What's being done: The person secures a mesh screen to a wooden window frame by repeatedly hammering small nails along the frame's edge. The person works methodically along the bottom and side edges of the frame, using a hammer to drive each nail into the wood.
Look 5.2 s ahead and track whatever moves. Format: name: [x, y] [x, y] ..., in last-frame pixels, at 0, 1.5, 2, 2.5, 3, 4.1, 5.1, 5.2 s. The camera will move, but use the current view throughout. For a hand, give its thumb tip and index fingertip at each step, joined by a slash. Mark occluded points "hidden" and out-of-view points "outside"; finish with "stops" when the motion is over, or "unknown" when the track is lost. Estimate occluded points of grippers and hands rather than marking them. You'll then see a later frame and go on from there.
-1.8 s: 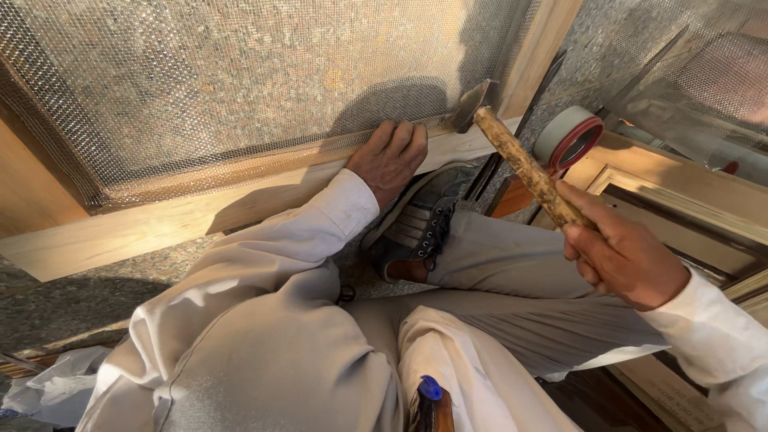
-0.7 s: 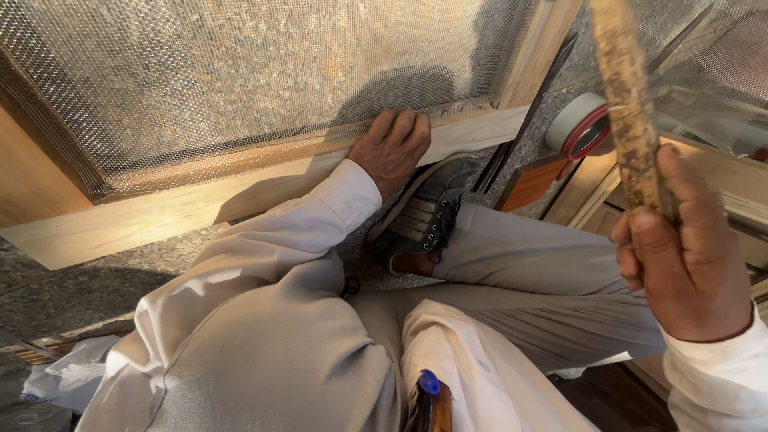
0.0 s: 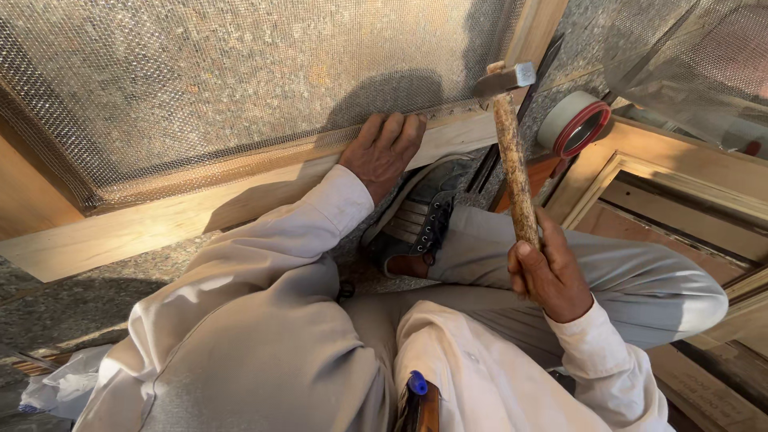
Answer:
hammer with wooden handle: [514, 166] [589, 126] [580, 129] [456, 233] [425, 236] [444, 244] stops
left hand: [403, 148]/[420, 115] [395, 146]/[411, 120] [393, 148]/[408, 118] [345, 157]/[363, 123] [384, 134]/[401, 100] [402, 153]/[410, 104] [396, 159]/[404, 105] [395, 160]/[404, 106]
right hand: [528, 246]/[530, 208] [548, 239]/[570, 191] [527, 233]/[547, 184] [481, 288]/[473, 252] [439, 261]/[430, 255] outside [442, 95]/[444, 81] [442, 93]/[443, 81]

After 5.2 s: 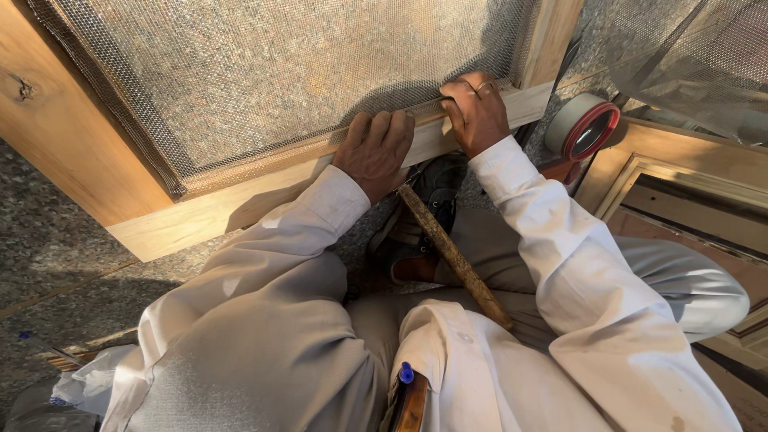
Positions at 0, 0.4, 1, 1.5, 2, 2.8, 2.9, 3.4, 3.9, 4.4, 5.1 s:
hammer with wooden handle: [448, 248] [448, 248] [448, 248] [448, 248] [528, 193] [570, 122] [627, 67] [532, 114] [492, 156] [540, 156] [529, 119]
left hand: [402, 168]/[407, 115] [403, 166]/[408, 114] [403, 163]/[409, 113] [403, 155]/[409, 113] [405, 146]/[413, 119] [413, 153]/[418, 125] [413, 153]/[418, 125] [410, 148]/[414, 126] [409, 150]/[415, 127] [408, 149]/[422, 114] [406, 152]/[418, 119]
right hand: [445, 102]/[445, 90] [453, 93]/[458, 89] [448, 99]/[452, 97] [471, 110]/[472, 96] [579, 277]/[562, 241] [638, 194]/[629, 135] [678, 164]/[693, 95] [573, 206]/[584, 147] [535, 226]/[532, 181] [579, 225]/[555, 217] [537, 222]/[556, 172]

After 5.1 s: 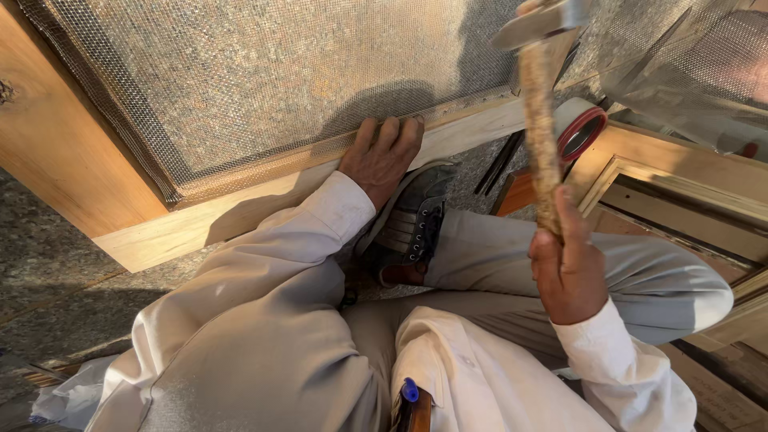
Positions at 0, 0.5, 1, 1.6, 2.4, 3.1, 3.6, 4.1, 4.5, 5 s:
hammer with wooden handle: [541, 132] [499, 165] [510, 170] [438, 266] [438, 266] [438, 266] [438, 266] [438, 266] [438, 266] [431, 258]
left hand: [402, 152]/[416, 120] [402, 151]/[418, 120] [399, 150]/[415, 115] [377, 149]/[392, 115] [392, 147]/[404, 107] stops
right hand: [535, 227]/[555, 178] [514, 227]/[523, 185] [514, 244]/[520, 207] [440, 237]/[432, 220] outside unknown

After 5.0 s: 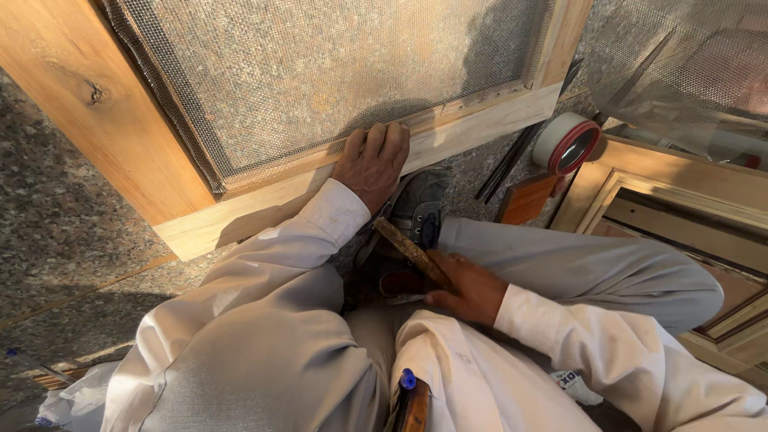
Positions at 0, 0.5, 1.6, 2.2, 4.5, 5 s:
hammer with wooden handle: [430, 266] [543, 168] [512, 155] [605, 88] [474, 247] [474, 247]
right hand: [434, 284]/[433, 235] [560, 252]/[558, 213] [561, 212]/[559, 161] [621, 211]/[635, 153] unknown

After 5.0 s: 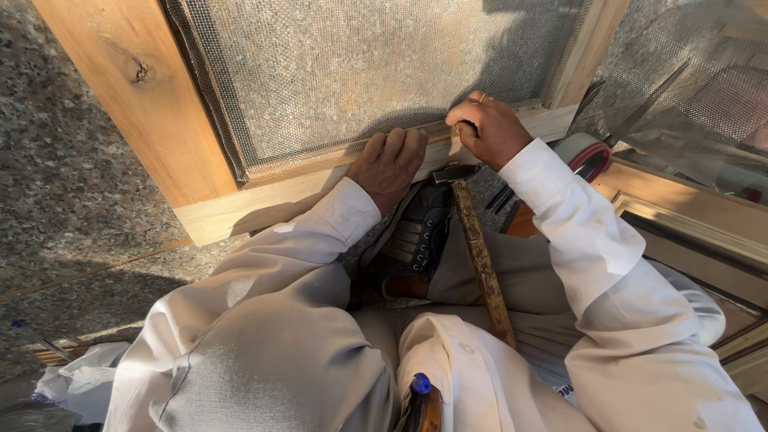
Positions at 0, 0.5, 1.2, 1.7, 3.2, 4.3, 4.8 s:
hammer with wooden handle: [482, 258] [482, 258] [482, 258] [482, 258] [482, 258] [536, 161] [607, 129]
right hand: [461, 124]/[454, 120] [455, 120]/[448, 113] [451, 122]/[451, 115] [473, 131]/[469, 122] [458, 125]/[457, 120] [574, 235]/[578, 181] [584, 237]/[608, 179]

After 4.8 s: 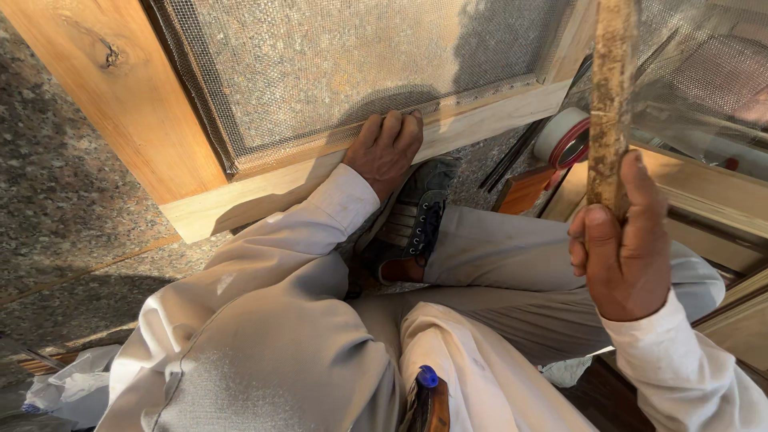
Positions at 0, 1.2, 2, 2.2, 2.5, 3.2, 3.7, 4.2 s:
hammer with wooden handle: [611, 102] [450, 248] [434, 241] stops
wooden window frame with mesh screen: [354, 62] [354, 62] [354, 62] outside outside outside stops
bunch of small nails: hidden hidden hidden hidden hidden [542, 132] [569, 108] outside
left hand: [405, 145]/[415, 113] [359, 181]/[375, 124] [243, 146]/[232, 69] [94, 108]/outside [152, 130]/[64, 109] [327, 126]/[342, 74] [333, 95]/[338, 70] [371, 96]/[370, 77]
right hand: [582, 213]/[606, 154] [450, 276]/[442, 248] [533, 133]/[540, 111] [517, 134]/[538, 101] [529, 114]/[533, 102] [556, 121]/[558, 115] [582, 99]/[589, 91] outside

